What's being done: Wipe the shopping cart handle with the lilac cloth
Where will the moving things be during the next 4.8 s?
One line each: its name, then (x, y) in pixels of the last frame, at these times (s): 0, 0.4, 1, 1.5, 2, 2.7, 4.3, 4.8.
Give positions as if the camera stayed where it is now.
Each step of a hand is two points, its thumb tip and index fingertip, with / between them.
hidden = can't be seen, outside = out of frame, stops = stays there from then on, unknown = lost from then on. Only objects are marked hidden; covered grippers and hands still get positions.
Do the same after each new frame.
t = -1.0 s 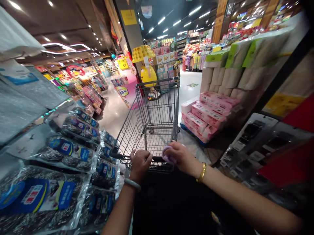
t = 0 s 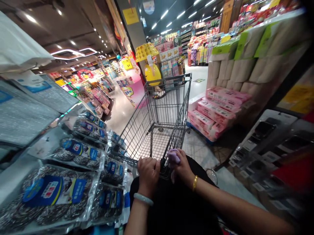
black wire shopping cart: (158, 124) (156, 129) (158, 121) (162, 116) (161, 116) (160, 117) (159, 118) (158, 119)
lilac cloth: (173, 157) (174, 161) (176, 145) (176, 139) (173, 138) (172, 147) (169, 148) (170, 133)
left hand: (158, 161)/(158, 168) (169, 152)/(166, 147) (170, 148)/(167, 145) (169, 148)/(168, 147) (166, 145)/(166, 144) (164, 144)/(164, 143) (163, 142)/(162, 147) (164, 144)/(161, 138)
right hand: (171, 161)/(168, 155) (171, 160)/(169, 155) (173, 144)/(174, 141) (173, 140)/(174, 137) (171, 140)/(172, 136) (168, 148)/(170, 143) (166, 150)/(168, 145) (169, 134)/(171, 129)

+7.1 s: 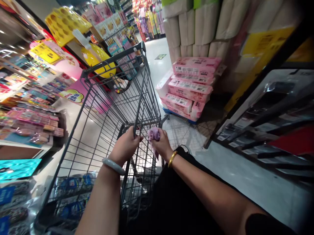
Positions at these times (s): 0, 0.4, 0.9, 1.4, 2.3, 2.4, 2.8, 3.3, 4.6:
black wire shopping cart: (113, 121) (111, 121) (116, 128) (120, 133) (124, 139) (124, 139) (122, 139) (122, 136) (126, 132)
lilac cloth: (154, 136) (148, 142) (147, 141) (152, 146) (161, 152) (163, 150) (161, 142) (163, 124) (152, 123)
left hand: (141, 136)/(139, 131) (133, 140)/(132, 133) (133, 155)/(133, 146) (133, 171)/(132, 162) (149, 136)/(150, 145) (150, 136)/(150, 145) (150, 136)/(149, 145) (148, 134)/(147, 144) (145, 134)/(144, 143)
right hand: (153, 139)/(153, 131) (148, 147)/(147, 139) (146, 144)/(145, 135) (151, 151)/(151, 143) (157, 152)/(158, 144) (162, 148)/(161, 140) (158, 142)/(159, 134) (163, 127)/(160, 120) (160, 123)/(148, 120)

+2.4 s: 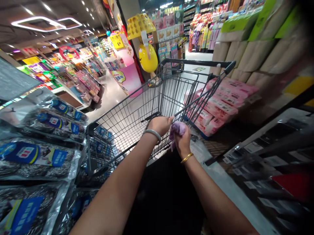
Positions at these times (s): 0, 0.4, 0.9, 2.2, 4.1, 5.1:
lilac cloth: (177, 130) (179, 123) (185, 113) (179, 108) (188, 121) (185, 130)
left hand: (174, 116)/(168, 124) (174, 116)/(168, 124) (173, 114)/(167, 123) (171, 114)/(165, 122) (168, 140)/(160, 125) (180, 124)/(183, 115)
right hand: (177, 129)/(178, 123) (177, 123)/(180, 118) (184, 115)/(185, 109) (184, 111)/(177, 105) (186, 123)/(183, 116) (195, 130)/(185, 124)

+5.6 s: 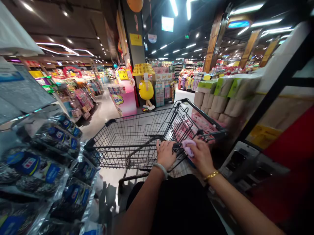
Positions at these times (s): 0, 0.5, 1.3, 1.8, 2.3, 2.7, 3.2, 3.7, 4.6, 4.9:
black wire shopping cart: (150, 137) (152, 137) (148, 138) (148, 140) (150, 136) (150, 138) (151, 141) (150, 142) (151, 133) (153, 132)
lilac cloth: (188, 147) (186, 149) (172, 157) (164, 167) (164, 167) (181, 162) (193, 149) (195, 148) (206, 146) (220, 148)
left hand: (173, 152)/(176, 143) (167, 158)/(175, 144) (155, 164)/(156, 154) (157, 170)/(157, 155) (155, 169)/(156, 155) (162, 170)/(163, 156) (182, 155)/(184, 140) (181, 154)/(185, 144) (174, 151)/(178, 148) (170, 145)/(173, 148)
right hand: (190, 149)/(185, 145) (187, 155)/(184, 150) (176, 161)/(171, 153) (165, 168)/(161, 163) (164, 161)/(164, 161) (182, 154)/(183, 150) (192, 152)/(194, 145) (198, 150)/(197, 142) (210, 149)/(205, 140) (224, 151)/(218, 143)

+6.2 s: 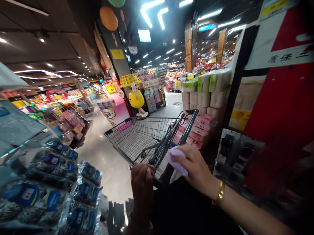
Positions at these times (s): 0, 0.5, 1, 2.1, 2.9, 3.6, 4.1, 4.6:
black wire shopping cart: (145, 144) (150, 143) (138, 148) (127, 155) (119, 157) (118, 158) (115, 160) (119, 160)
lilac cloth: (177, 160) (174, 156) (158, 177) (172, 160) (135, 166) (138, 160) (147, 144) (146, 146)
left hand: (148, 171)/(154, 177) (153, 187)/(158, 188) (144, 197)/(148, 199) (136, 200)/(140, 205) (129, 204)/(133, 212) (113, 209)/(117, 219) (102, 213)/(109, 224) (98, 205)/(102, 215)
right hand: (179, 166)/(170, 161) (170, 161)/(165, 158) (161, 178)/(154, 173) (170, 163)/(163, 156) (138, 164)/(137, 168) (140, 156)/(140, 160) (148, 142)/(147, 143) unknown

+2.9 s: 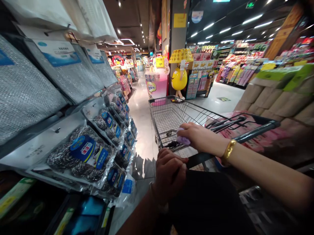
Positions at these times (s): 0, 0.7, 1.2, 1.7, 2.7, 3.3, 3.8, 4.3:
black wire shopping cart: (182, 123) (180, 123) (177, 123) (179, 125) (177, 125) (176, 123) (176, 127) (180, 125)
lilac cloth: (183, 138) (184, 135) (197, 124) (195, 126) (192, 128) (203, 136) (234, 147) (222, 143)
left hand: (184, 166)/(187, 174) (169, 161)/(171, 170) (161, 158)/(164, 169) (158, 151)/(158, 159) (176, 145)/(172, 153) (199, 143)/(193, 150) stops
right hand: (187, 138)/(184, 141) (188, 132)/(186, 135) (200, 122)/(197, 123) unknown

